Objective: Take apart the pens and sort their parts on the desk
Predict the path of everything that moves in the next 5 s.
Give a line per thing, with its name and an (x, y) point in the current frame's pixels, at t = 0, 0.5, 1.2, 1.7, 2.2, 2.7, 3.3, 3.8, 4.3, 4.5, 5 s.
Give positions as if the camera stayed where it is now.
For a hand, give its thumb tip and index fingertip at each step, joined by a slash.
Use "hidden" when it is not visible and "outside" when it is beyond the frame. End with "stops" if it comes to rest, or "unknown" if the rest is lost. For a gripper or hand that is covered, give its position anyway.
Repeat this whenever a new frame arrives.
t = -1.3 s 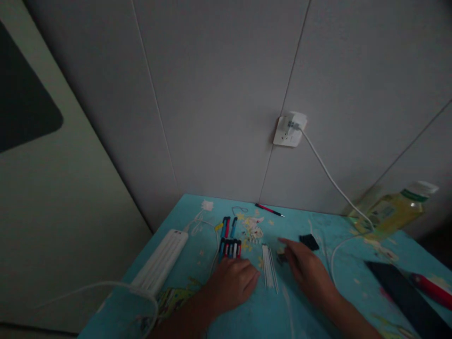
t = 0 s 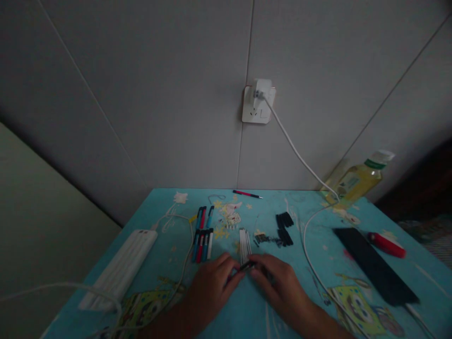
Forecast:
red pen barrel with black clip: (239, 271) (238, 268) (225, 260) (224, 253) (233, 247) (241, 258) (228, 256) (220, 251) hidden hidden hidden
white ink refill: hidden hidden hidden hidden hidden hidden (250, 251) (257, 243) (255, 243) (254, 241) (233, 258)
left hand: (240, 272)/(238, 275) (243, 270)/(243, 266) (236, 265)/(234, 242) (224, 247)/(216, 236) (229, 247)/(231, 240) (239, 260)/(244, 252) (231, 259)/(234, 258) (223, 252)/(225, 239) (234, 265)/(240, 270) (234, 262)/(241, 255) (241, 265)/(249, 273)
right hand: (253, 272)/(247, 259) (267, 257)/(259, 244) (241, 226)/(238, 225) (253, 237)/(250, 237) (260, 251)/(257, 247) (263, 262)/(252, 249) (257, 264)/(250, 259) (263, 257)/(258, 256) (267, 255)/(259, 248) (267, 252)/(257, 240) (247, 276)/(236, 264)

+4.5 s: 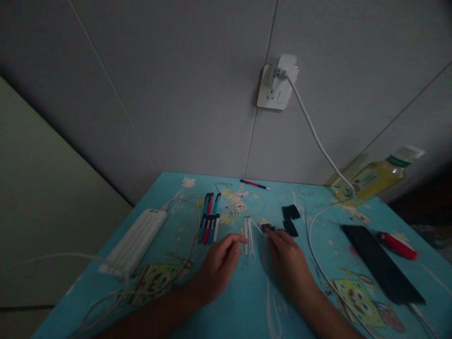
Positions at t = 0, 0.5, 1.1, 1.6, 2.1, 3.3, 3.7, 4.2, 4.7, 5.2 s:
red pen barrel with black clip: hidden hidden hidden hidden hidden (238, 261) (235, 257) (258, 242) (272, 238) (270, 240)
white ink refill: (259, 230) (238, 243) (262, 255) (256, 256) (253, 260) (261, 250) (291, 234) (285, 245) (299, 245) (301, 246)
left hand: (239, 246)/(246, 242) (246, 250)/(253, 259) (250, 269)/(249, 275) (252, 264)/(249, 273) (257, 273)/(256, 276) (253, 260)/(254, 264) (238, 238)/(241, 237) (249, 248)/(254, 246) (251, 251)/(253, 246) (249, 249)/(250, 251)
right hand: (271, 241)/(262, 229) (252, 261)/(241, 249) (270, 249)/(266, 257) (257, 256)/(252, 256) (256, 258)/(252, 271) (269, 245)/(264, 254) (286, 234)/(274, 232) (268, 242)/(262, 240) (288, 239)/(284, 230) (282, 238)/(277, 231)

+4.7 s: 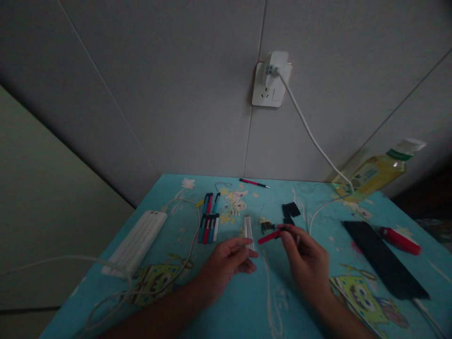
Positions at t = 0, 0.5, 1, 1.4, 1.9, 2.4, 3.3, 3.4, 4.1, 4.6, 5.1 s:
red pen barrel with black clip: (270, 236) (269, 238) (261, 241) (256, 238) (249, 240) (236, 258) hidden hidden hidden hidden hidden
white ink refill: (297, 242) (299, 243) (288, 242) (288, 240) (275, 245) (269, 247) (259, 251) (258, 250) (249, 257) (247, 252) (247, 255)
left hand: (250, 250)/(252, 245) (248, 248)/(250, 250) (247, 247)/(246, 249) (240, 243)/(241, 241) (235, 239)/(238, 233) (238, 261)/(245, 257) (247, 260)/(251, 262) (247, 258)/(251, 259) (248, 262)/(247, 264) (245, 256)/(246, 259) (247, 260)/(244, 261)
right hand: (286, 237)/(282, 228) (280, 236)/(275, 229) (274, 235)/(269, 231) (274, 234)/(268, 230) (263, 240)/(259, 260) (277, 239)/(258, 245) (263, 252)/(256, 243) (263, 249)/(257, 247) (254, 255)/(256, 264) (292, 225)/(288, 223) (304, 217)/(303, 218)

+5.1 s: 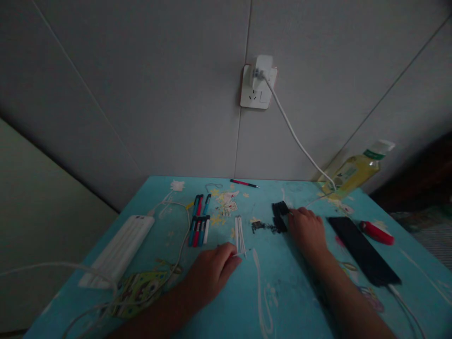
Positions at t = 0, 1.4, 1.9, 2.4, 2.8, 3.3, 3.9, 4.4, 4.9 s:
white ink refill: (237, 255) (236, 239) (237, 243) (238, 245) (239, 244) (238, 242) stops
black pen grip section: hidden (239, 234) (245, 247) (238, 249) (250, 268) stops
left hand: (238, 260)/(235, 261) (231, 247)/(230, 251) (232, 248)/(232, 252) (233, 250)/(232, 255) (233, 250)/(232, 255) (233, 249)/(231, 252) (232, 248)/(231, 251) (232, 249)/(231, 252) (232, 248)/(237, 237)
right hand: (292, 215)/(292, 216) (269, 234)/(265, 232) (262, 238)/(260, 238) (256, 235)/(259, 240) (256, 234)/(257, 237) (254, 233)/(253, 234) (258, 241)/(251, 237) (257, 243)/(249, 239) (265, 250)/(262, 245)

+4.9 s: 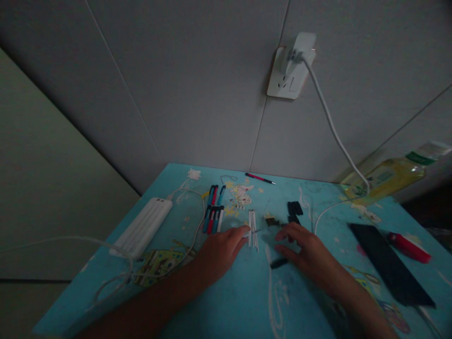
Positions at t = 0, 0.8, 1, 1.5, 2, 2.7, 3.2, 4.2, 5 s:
white ink refill: (251, 233) (253, 238) (254, 239) (251, 246) hidden hidden hidden hidden hidden
black pen grip section: (280, 263) (274, 236) (273, 237) (268, 244) (262, 245) (262, 249) (258, 248) (259, 247) (257, 245)
left hand: (245, 240)/(250, 231) (247, 244)/(250, 239) (247, 246)/(250, 241) (249, 251)/(253, 242) (251, 255)/(249, 248) (254, 258)/(250, 254) (251, 255)/(251, 249) (250, 249)/(248, 249) (248, 245)/(248, 246)
right hand: (279, 248)/(277, 242) (279, 240)/(274, 234) (277, 242)/(272, 237) (269, 249)/(263, 246) (261, 250)/(255, 247) (257, 255)/(253, 254) (260, 250)/(260, 253) (285, 226)/(280, 223) (286, 225)/(282, 225)

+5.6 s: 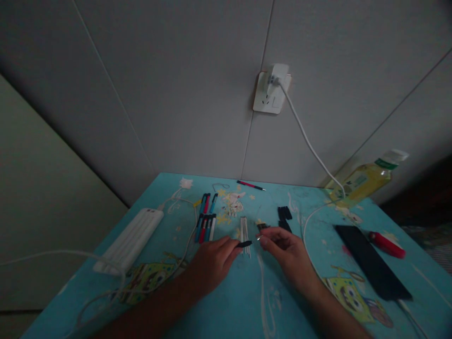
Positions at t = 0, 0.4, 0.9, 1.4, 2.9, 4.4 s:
black pen grip section: (244, 244) (244, 245) (246, 251) (248, 255) (248, 253) (252, 250)
silver pen tip cone: (258, 238) (254, 242) (253, 250) hidden hidden hidden
left hand: (239, 249)/(240, 250) (240, 250)/(241, 250) (240, 256)/(240, 255) (243, 260)/(240, 258) (241, 254)/(246, 247) (231, 231)/(236, 232)
right hand: (262, 238)/(260, 235) (257, 244)/(255, 241) (254, 252)/(252, 255) (255, 254)/(256, 266) (254, 251)/(257, 269) (250, 255)/(251, 260)

